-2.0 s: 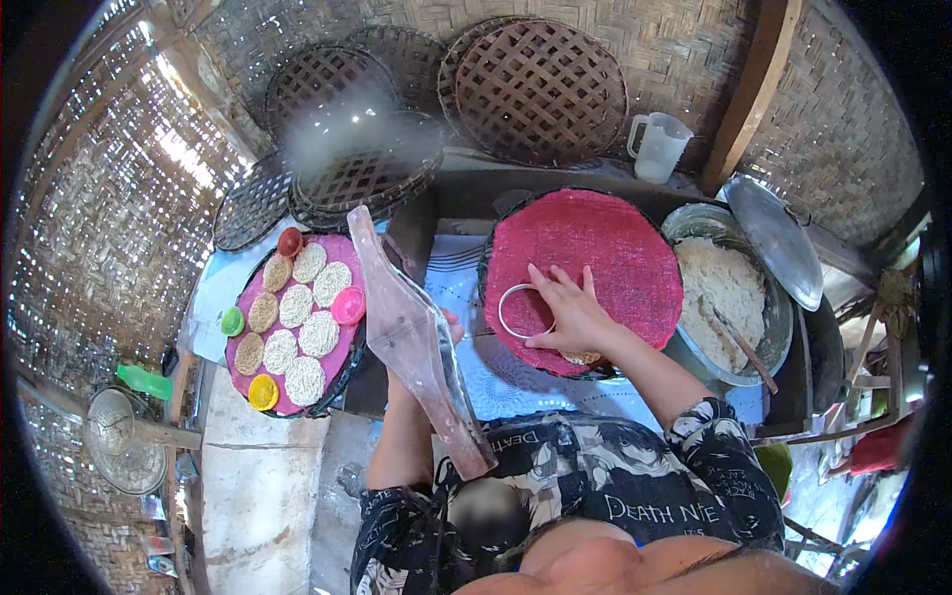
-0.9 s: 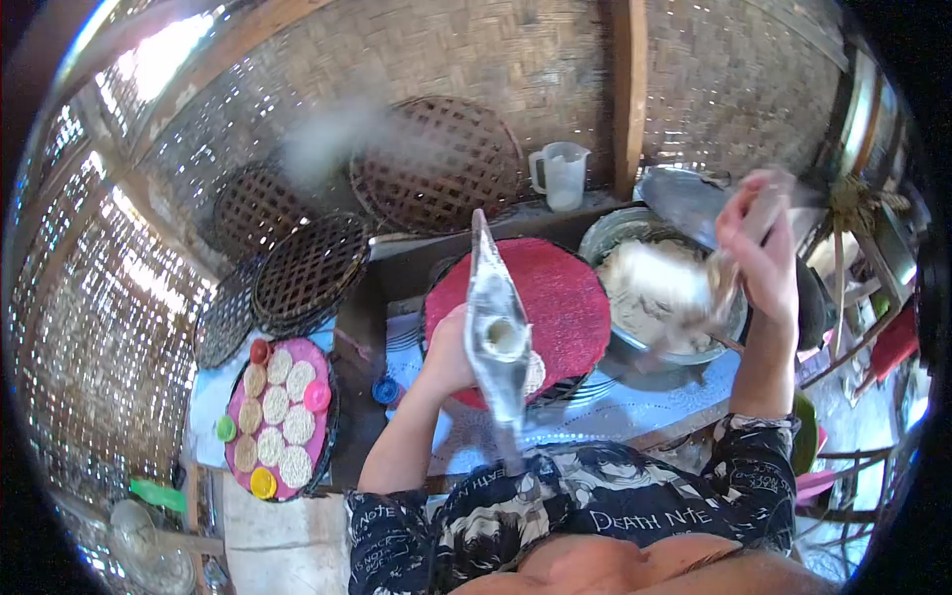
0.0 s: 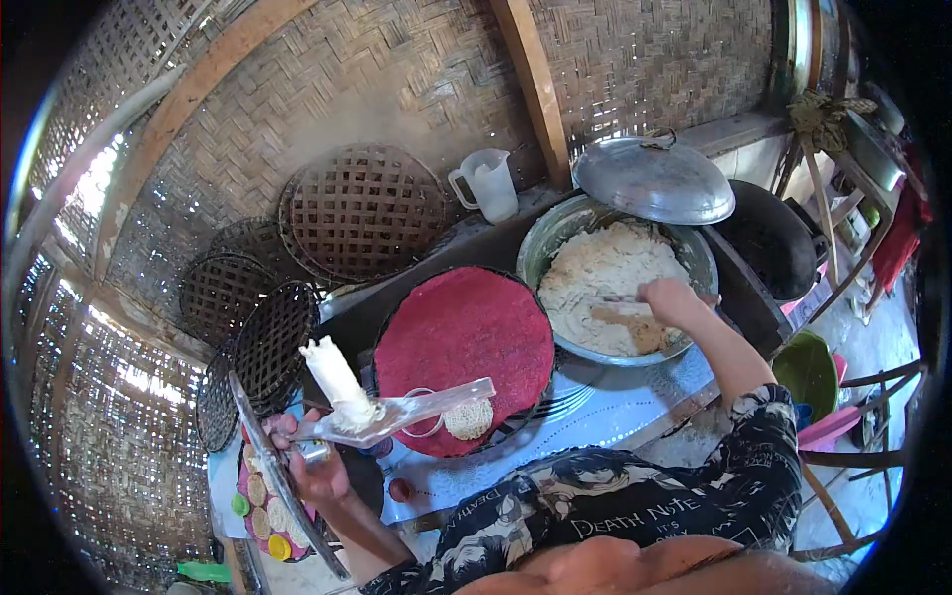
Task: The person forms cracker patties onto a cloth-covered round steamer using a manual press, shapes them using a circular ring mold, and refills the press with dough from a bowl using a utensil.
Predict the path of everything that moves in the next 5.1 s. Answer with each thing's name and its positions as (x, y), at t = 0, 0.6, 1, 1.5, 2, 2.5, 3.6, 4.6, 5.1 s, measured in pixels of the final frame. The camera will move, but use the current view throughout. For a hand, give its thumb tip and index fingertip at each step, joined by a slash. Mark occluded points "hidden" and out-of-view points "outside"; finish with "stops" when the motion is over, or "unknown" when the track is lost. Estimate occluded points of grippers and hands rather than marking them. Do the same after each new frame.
metal press barrel with handles: (280, 473) (263, 504) (268, 510) (380, 487) (375, 471) (377, 464) (354, 471) (367, 458) (339, 454)
wooden press plunger with white piston: (364, 414) (364, 477) (357, 493) (383, 495) (406, 496) (391, 522) (371, 529) (391, 519) (380, 478)
wooden-handled dough spatula: (643, 299) (624, 289) (653, 281) (449, 411) (386, 457) (383, 442) (376, 444) (361, 446) (323, 447)
left hand: (298, 464)/(282, 439) (277, 504)/(277, 488) (294, 487)/(281, 478) (390, 486)/(374, 449) (376, 460)/(363, 437) (372, 460)/(359, 438) (352, 470)/(341, 451) (362, 456)/(349, 441) (326, 444)/(314, 425)
right hand: (651, 302)/(648, 296) (607, 303)/(600, 302) (643, 298)/(640, 285) (465, 423)/(445, 407) (387, 479)/(354, 473) (387, 465)/(361, 461) (382, 455)/(395, 430) (375, 462)/(351, 457) (367, 441)/(361, 422)

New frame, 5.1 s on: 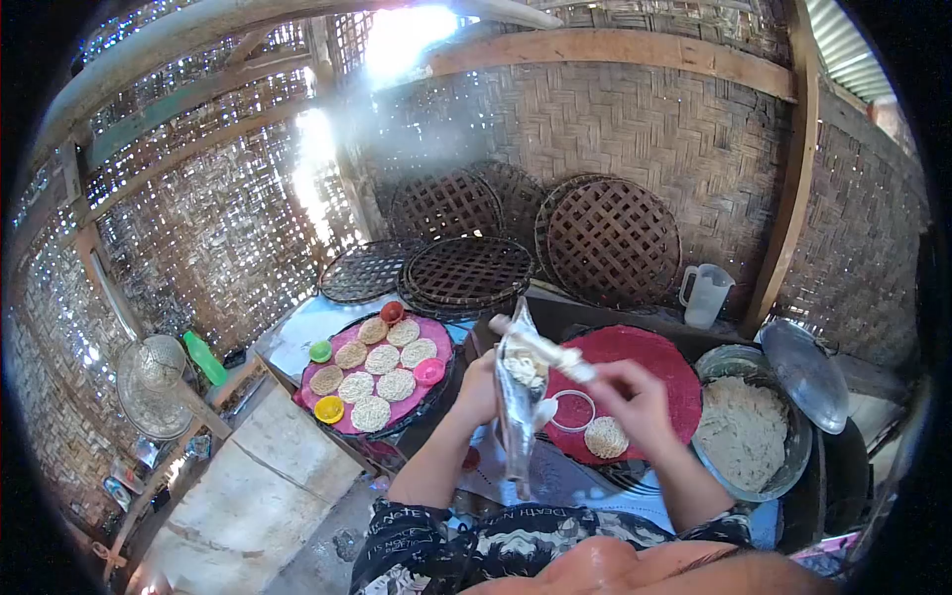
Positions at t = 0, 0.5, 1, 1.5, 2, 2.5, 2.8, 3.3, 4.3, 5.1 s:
metal press barrel with handles: (519, 387) (509, 376) (515, 376) (493, 370) (440, 333) (521, 392) (526, 382) (539, 382) (556, 372) (581, 385)
wooden press plunger with white piston: (533, 428) (536, 426) (536, 429) (520, 427) (528, 393) (634, 389) (610, 366) (563, 360) (606, 357) (606, 357)
wooden-handled dough spatula: (573, 364) (585, 388) (586, 389) (592, 402) (674, 440) (739, 468) stops
left hand: (522, 371)/(516, 351) (511, 359)/(515, 349) (522, 373)/(520, 351) (498, 356)/(505, 347) (460, 354)/(465, 336) (544, 400)/(552, 349) (553, 406)/(558, 372) (561, 413)/(559, 373) (540, 333)/(559, 290) (512, 310)/(541, 308)
right hand: (594, 388)/(597, 373) (589, 401)/(598, 388) (592, 402)/(597, 390) (606, 414)/(610, 400) (696, 435)/(712, 402) (687, 372)/(622, 356) (606, 383)/(628, 319) (558, 429)/(562, 370) (653, 416)/(596, 417) (646, 367)/(626, 411)

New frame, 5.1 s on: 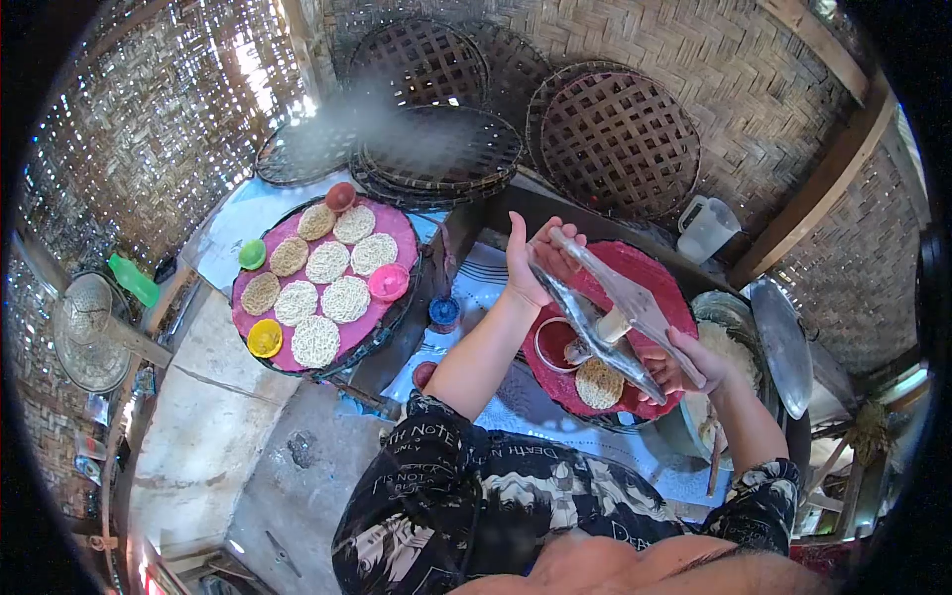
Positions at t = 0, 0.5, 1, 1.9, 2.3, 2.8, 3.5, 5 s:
metal press barrel with handles: (591, 330) (568, 312) (574, 327) (526, 284) (450, 329) (449, 333) (470, 276) (591, 281)
wooden press plunger with white piston: (628, 302) (595, 292) (603, 318) (553, 277) (412, 315) (411, 320) (507, 270) (598, 264)
white ring mold: (561, 344) (561, 344) (561, 344) (561, 344) (561, 344) (569, 295) stops
left hand: (509, 213)/(553, 219) (480, 196)/(520, 208) (502, 223)/(530, 244) (562, 295)/(553, 274) (404, 292)/(439, 286) (406, 292)/(439, 283) (511, 290)/(495, 265) (493, 184)/(533, 189)
right hand: (673, 327)/(632, 364) (634, 319)/(606, 336) (642, 344)/(631, 353) (618, 319)/(597, 298) (589, 336)/(597, 339) (599, 290)/(604, 294) (589, 292)/(556, 310) (633, 278)/(636, 306)

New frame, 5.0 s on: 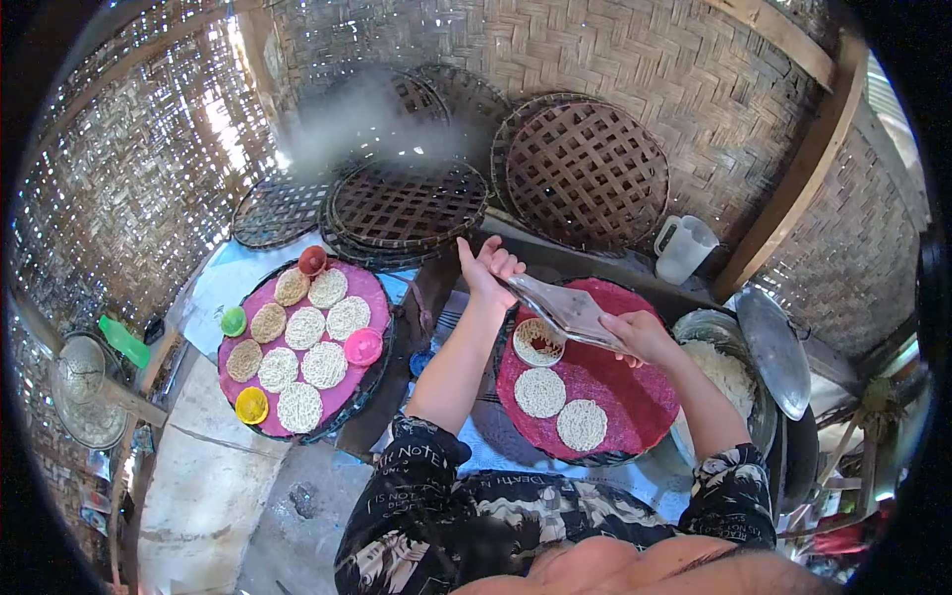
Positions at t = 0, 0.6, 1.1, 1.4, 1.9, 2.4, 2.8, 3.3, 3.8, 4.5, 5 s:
metal press barrel with handles: (562, 327) (552, 293) (622, 416) (631, 423) (621, 423) (400, 412) (369, 383) (362, 397) (508, 433) (475, 425) (496, 422)
wooden press plunger with white piston: (568, 309) (574, 280) (665, 440) (751, 485) (732, 424) (533, 395) (500, 420) (494, 436) (501, 496) (476, 487) (463, 482)
wooden-handled dough spatula: (712, 458) (712, 458) (712, 458) (712, 458) (712, 458) (730, 439) (725, 416) (716, 434) (709, 416) (648, 457) (655, 432)
left hand: (457, 239)/(496, 241) (554, 310)/(550, 278) (625, 414)/(627, 398) (624, 436)/(626, 417) (646, 445)/(648, 403) (439, 413)/(433, 366) (395, 400)/(395, 370) (404, 427)/(391, 390) (541, 443)/(540, 399) (497, 417)/(492, 381) (499, 404)/(491, 385)
right hand: (605, 319)/(612, 345) (604, 316)/(585, 342) (635, 443)/(645, 414) (764, 455)/(787, 424) (744, 456)/(764, 432) (727, 454)/(727, 445) (716, 408)/(714, 405) (699, 424)/(697, 418) (733, 436)/(712, 430) (608, 489)/(607, 483) (608, 472)/(606, 465)

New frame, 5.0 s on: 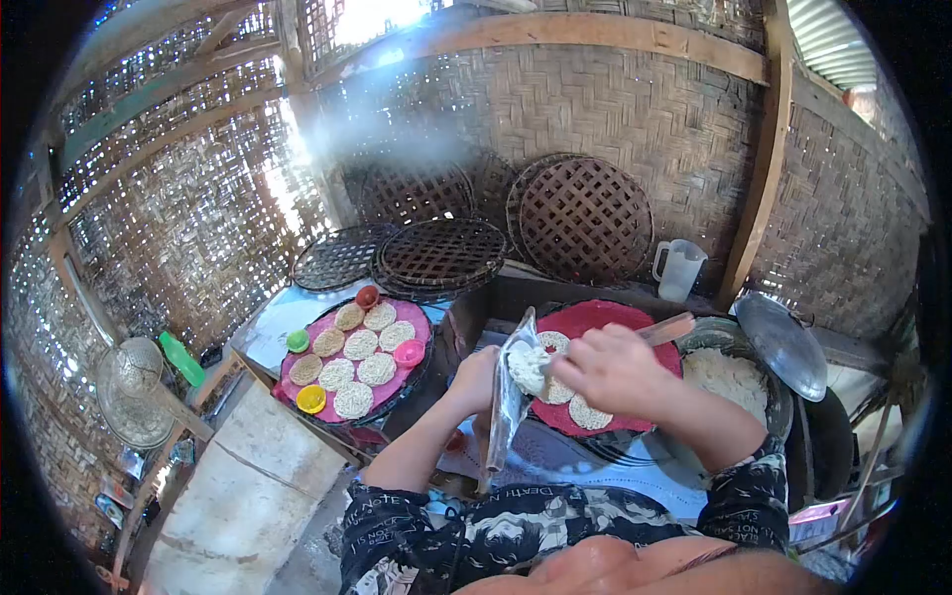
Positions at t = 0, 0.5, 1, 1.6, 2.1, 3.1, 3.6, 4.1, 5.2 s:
metal press barrel with handles: (510, 390) (456, 359) (499, 379) (457, 347) (462, 351) (481, 344) (466, 327) (468, 328) (506, 295)
wooden press plunger with white piston: (485, 443) (485, 423) (491, 430) (487, 412) (475, 413) (509, 396) (499, 398) (502, 404) (590, 391)
wooden-handled dough spatula: (613, 348) (585, 332) (603, 340) (573, 347) (577, 340) (544, 346) (551, 365) (551, 378) (707, 429)
left hand: (510, 372)/(505, 362) (480, 356)/(492, 342) (504, 369)/(500, 350) (491, 361)/(488, 327) (474, 345)/(486, 332) (457, 309)/(474, 303) (445, 312)/(466, 305) (454, 312)/(467, 308) (525, 332)/(540, 288)
right hand: (579, 375)/(574, 365) (598, 340)/(607, 332) (566, 365)/(562, 356) (576, 356)/(586, 348) (588, 347)/(596, 335) (555, 355)/(558, 347) (551, 375)/(562, 365) (553, 387)/(559, 376) (639, 373)/(562, 391)

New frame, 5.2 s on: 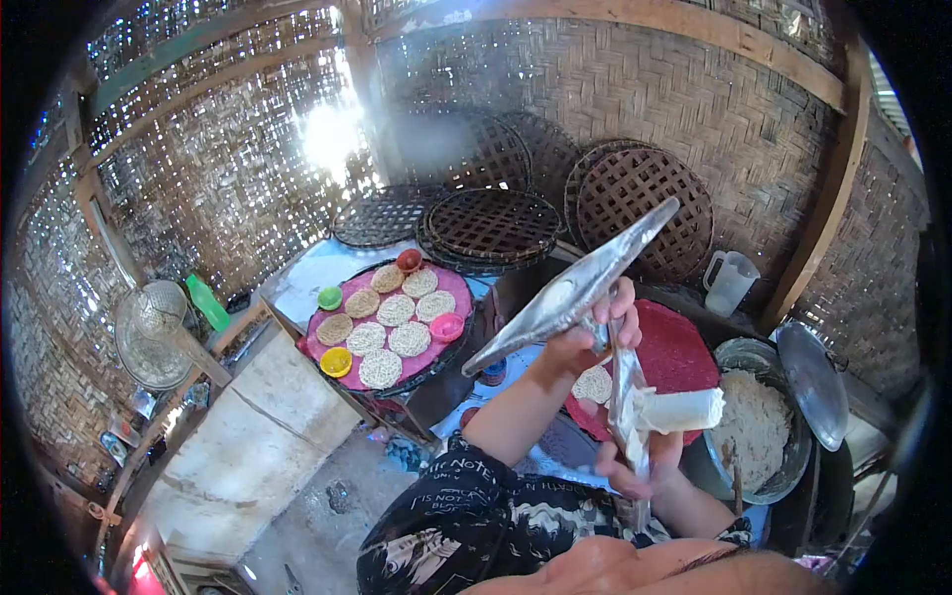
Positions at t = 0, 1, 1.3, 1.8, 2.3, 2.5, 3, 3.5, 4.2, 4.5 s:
metal press barrel with handles: (573, 293) (582, 337) (581, 315) (612, 299) (606, 321) (599, 313) (624, 283) (515, 363) (493, 366) (492, 378)
wooden press plunger with white piston: (640, 412) (612, 315) (616, 294) (648, 274) (623, 299) (614, 295) (651, 265) (485, 337) (460, 346) (462, 355)
white ring mold: (593, 344) (593, 344) (593, 344) (593, 344) (593, 344) (593, 344) (593, 344) (594, 343) (625, 344) (601, 335)
left hand: (588, 339)/(610, 292) (598, 376)/(604, 329) (596, 342)/(600, 299) (566, 208)/(602, 190) (536, 240)/(564, 246) (533, 236)/(558, 245) (614, 278)/(619, 268) (510, 332)/(516, 327) (489, 341)/(497, 326) (491, 344)/(500, 332)
right hand: (690, 398)/(608, 403) (594, 391)/(623, 319) (650, 361)/(622, 343) (696, 302)/(644, 348) (654, 317)/(641, 349) (648, 317)/(639, 348) (677, 303)/(648, 314) (619, 338)/(627, 344) (649, 345)/(652, 348) (626, 338)/(631, 341)

